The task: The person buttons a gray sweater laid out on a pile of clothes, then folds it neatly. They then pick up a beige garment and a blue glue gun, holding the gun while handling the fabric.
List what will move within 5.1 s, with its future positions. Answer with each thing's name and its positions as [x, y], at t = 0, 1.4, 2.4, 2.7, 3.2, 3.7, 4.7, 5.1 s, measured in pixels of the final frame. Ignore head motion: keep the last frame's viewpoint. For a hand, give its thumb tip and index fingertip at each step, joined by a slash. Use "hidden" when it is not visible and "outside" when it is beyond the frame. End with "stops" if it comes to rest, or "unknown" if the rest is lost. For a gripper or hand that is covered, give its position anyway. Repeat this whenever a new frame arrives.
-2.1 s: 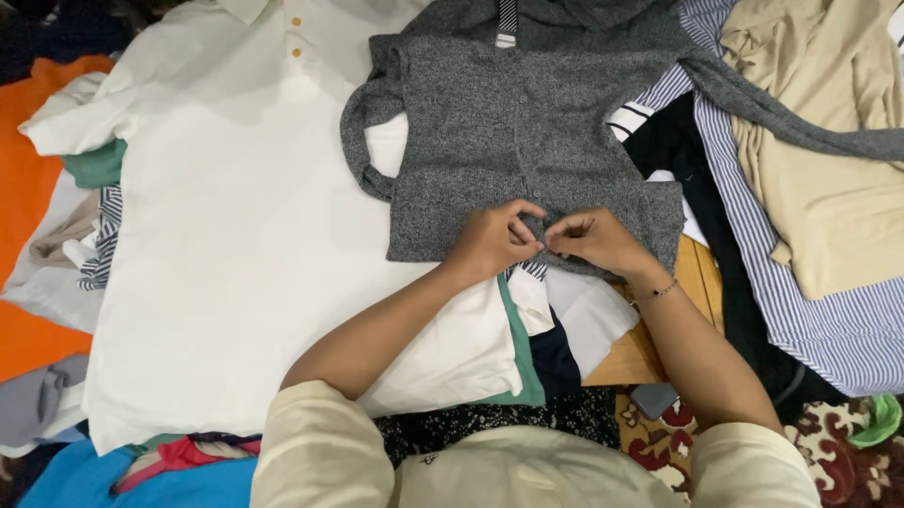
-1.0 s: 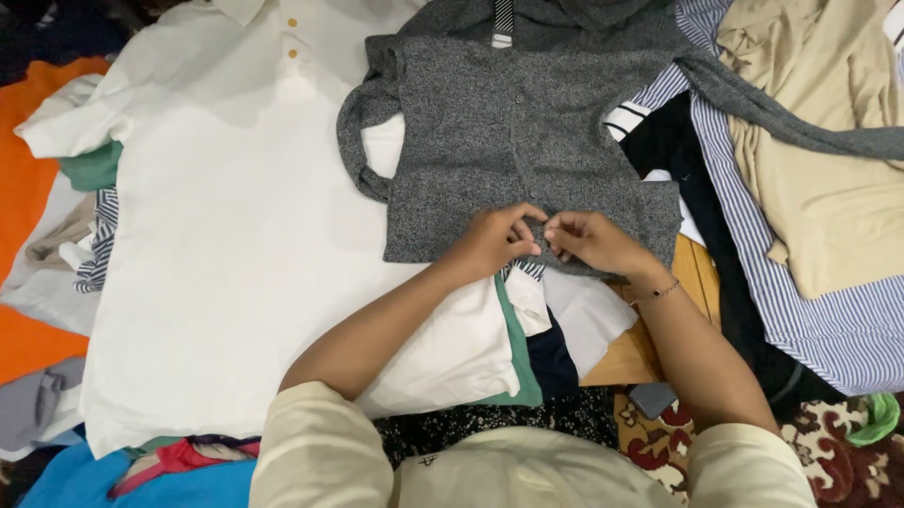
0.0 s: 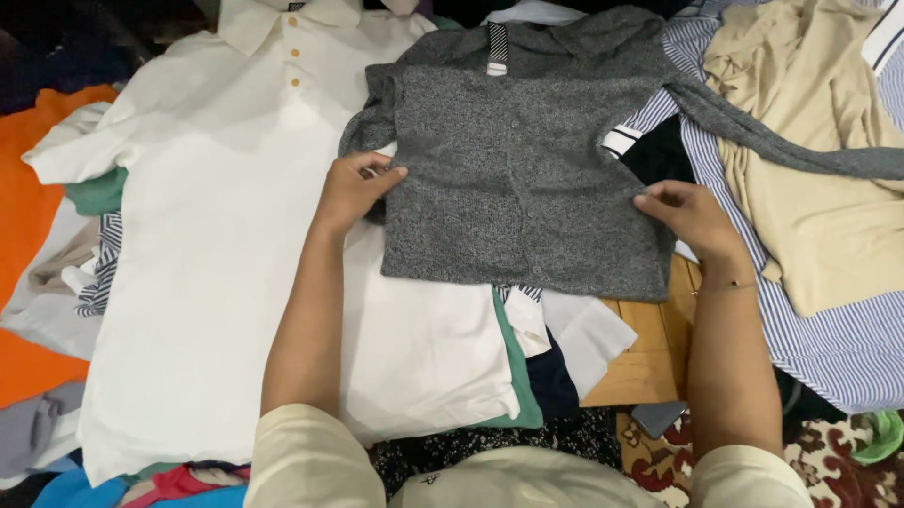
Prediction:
gray knit cardigan sweater: [518, 162] [535, 112] stops
left hand: [406, 174]/[395, 163] [484, 67]/[484, 61] [531, 133]/[528, 129] [532, 133]/[532, 129] [538, 139]/[541, 133] [532, 135]/[538, 133] [541, 133]/[542, 131] [537, 156]/[531, 151]
right hand: [631, 203]/[636, 201] [587, 78]/[585, 62] [542, 134]/[549, 131] [547, 137]/[550, 133] [546, 141]/[554, 136] [546, 139]/[550, 133] [555, 135]/[574, 124] [557, 145]/[561, 151]

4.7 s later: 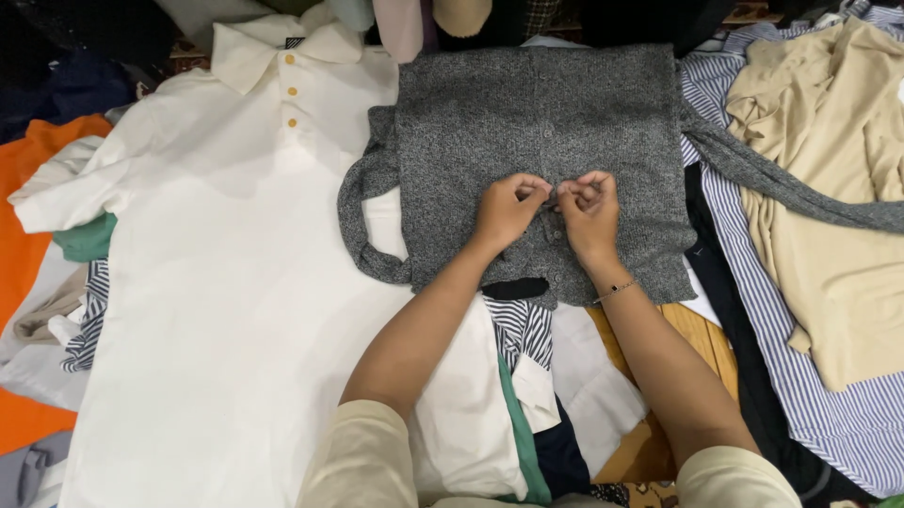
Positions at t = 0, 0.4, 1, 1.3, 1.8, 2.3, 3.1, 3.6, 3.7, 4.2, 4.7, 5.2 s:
left hand: [546, 188]/[547, 185] [541, 218]/[534, 209] [514, 238]/[535, 224] [531, 218]/[540, 210] [531, 203]/[530, 175] [527, 198]/[537, 180] [534, 212]/[547, 182] [537, 217]/[548, 186] [538, 217]/[551, 187] [535, 217]/[549, 181] [532, 215]/[547, 176] [535, 215]/[551, 172]
right hand: [561, 189]/[581, 179] [562, 201]/[567, 207] [555, 258]/[549, 236] [552, 243]/[550, 231] [533, 216]/[536, 208] [533, 213]/[536, 209] [536, 214]/[540, 198] [535, 218]/[545, 208] [536, 217]/[547, 209] [534, 218]/[545, 207] [540, 211]/[545, 206] [546, 208]/[549, 203]

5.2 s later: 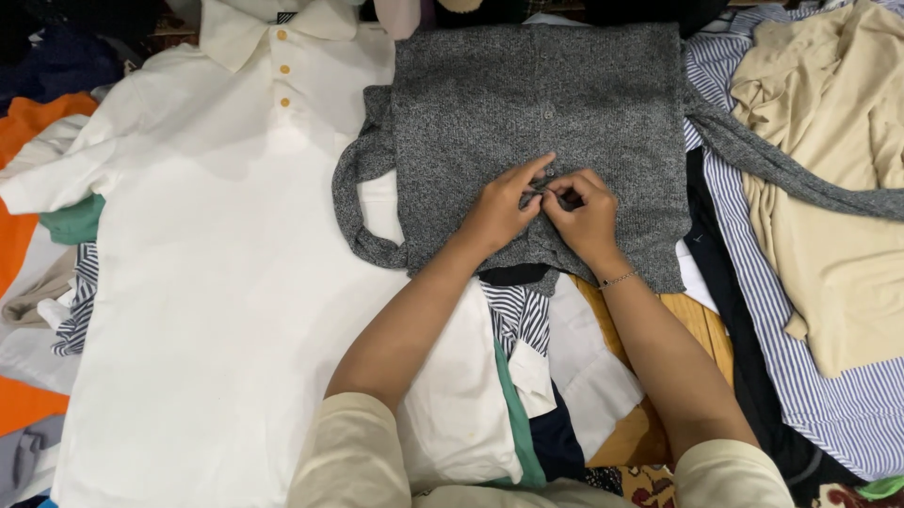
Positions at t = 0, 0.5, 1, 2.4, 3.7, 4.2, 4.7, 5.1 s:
left hand: [536, 200]/[553, 156] [512, 198]/[516, 189] [490, 192]/[495, 176] [534, 192]/[548, 175] [499, 150]/[512, 148] [396, 135]/[390, 154] [462, 217]/[424, 200] [435, 178]/[435, 185]
right hand: [547, 193]/[550, 188] [541, 209]/[552, 191] [545, 251]/[534, 234] [531, 202]/[546, 182] [582, 166]/[566, 177] [624, 151]/[626, 159] [590, 271]/[585, 256] [632, 226]/[616, 225]

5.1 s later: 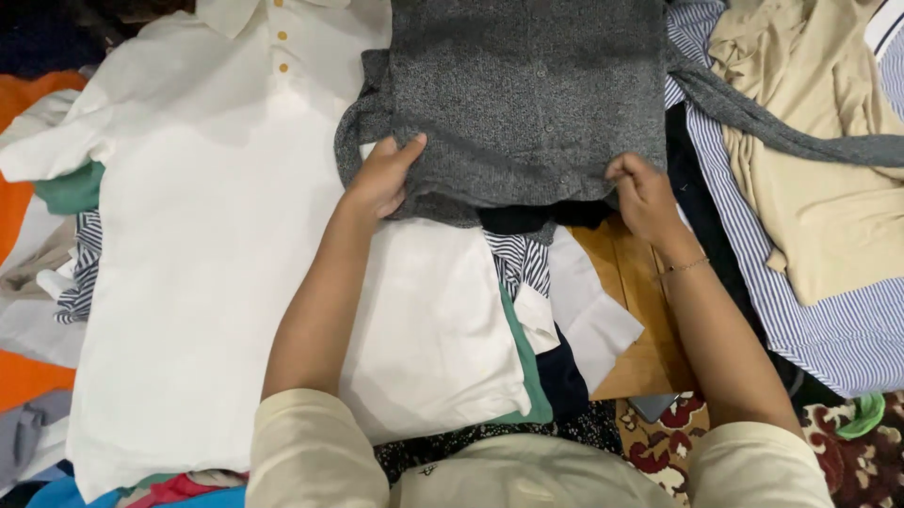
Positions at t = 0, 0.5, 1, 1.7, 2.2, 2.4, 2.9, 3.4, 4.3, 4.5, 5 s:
gray knit cardigan sweater: [528, 102] [528, 122] [531, 122] [526, 130] [527, 120] [533, 118] [530, 148] [525, 180] [516, 183] [517, 190] [524, 214]
left hand: [434, 128]/[433, 139] [413, 209]/[409, 194] [392, 81]/[392, 85] outside [389, 21]/[380, 35] [376, 64]/[405, 43] [405, 190]/[393, 200] [411, 120]/[415, 100] [359, 86]/[355, 57] [369, 81]/[371, 67] [446, 152]/[429, 135]
right hand: [621, 173]/[606, 174] [610, 262]/[601, 247] [647, 91]/[648, 80] [630, 12]/outside [670, 37]/[675, 19] [703, 68]/[712, 51] [686, 203]/[667, 198] [616, 142]/[615, 134] [619, 98]/[610, 86] [581, 114]/[611, 105] [567, 197]/[605, 162]

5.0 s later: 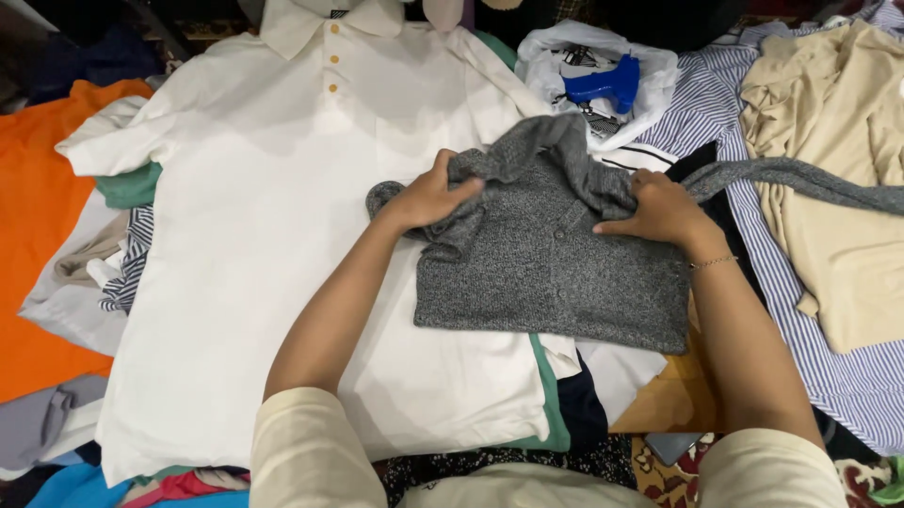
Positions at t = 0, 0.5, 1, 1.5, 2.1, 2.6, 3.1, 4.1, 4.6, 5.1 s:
gray knit cardigan sweater: [551, 247] [553, 249] [555, 248] [461, 215] [332, 194] [341, 195] [342, 149] [377, 149] stops
left hand: [482, 185]/[465, 167] [497, 232]/[471, 170] [482, 216]/[469, 166] [341, 190]/[330, 151] [213, 169]/[182, 151] [201, 138]/[189, 109] [133, 23]/outside [256, 41]/[233, 35] [292, 71]/[288, 14] [314, 61]/[318, 19]
right hand: [596, 234]/[635, 202] [595, 237]/[614, 199] [603, 233]/[627, 211] [523, 193]/[535, 174] [355, 151]/[377, 131] [352, 93]/[373, 108] outside [408, 16]/outside [381, 28]/outside [349, 49]/[361, 13]

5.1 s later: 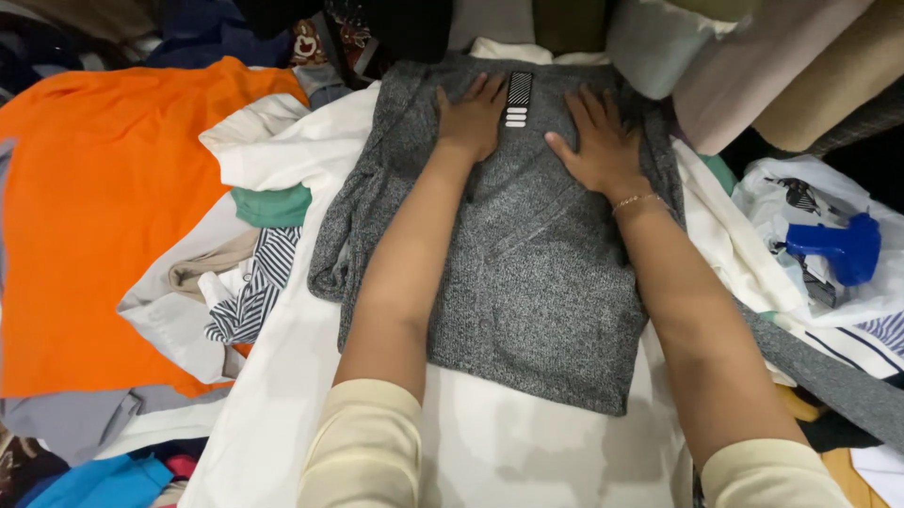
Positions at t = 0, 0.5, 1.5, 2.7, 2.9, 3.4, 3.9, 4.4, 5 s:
gray knit cardigan sweater: [520, 237] [514, 237] [514, 235] [493, 228] [489, 228] [489, 233] [487, 232] stops
left hand: [490, 123]/[510, 80] [444, 95]/[454, 79] [386, 90]/[400, 85] [349, 147]/[345, 166] [347, 194]/[344, 200] [310, 252]/[308, 210] [175, 149]/[151, 124] [188, 175]/[165, 109] [159, 187]/[57, 185]

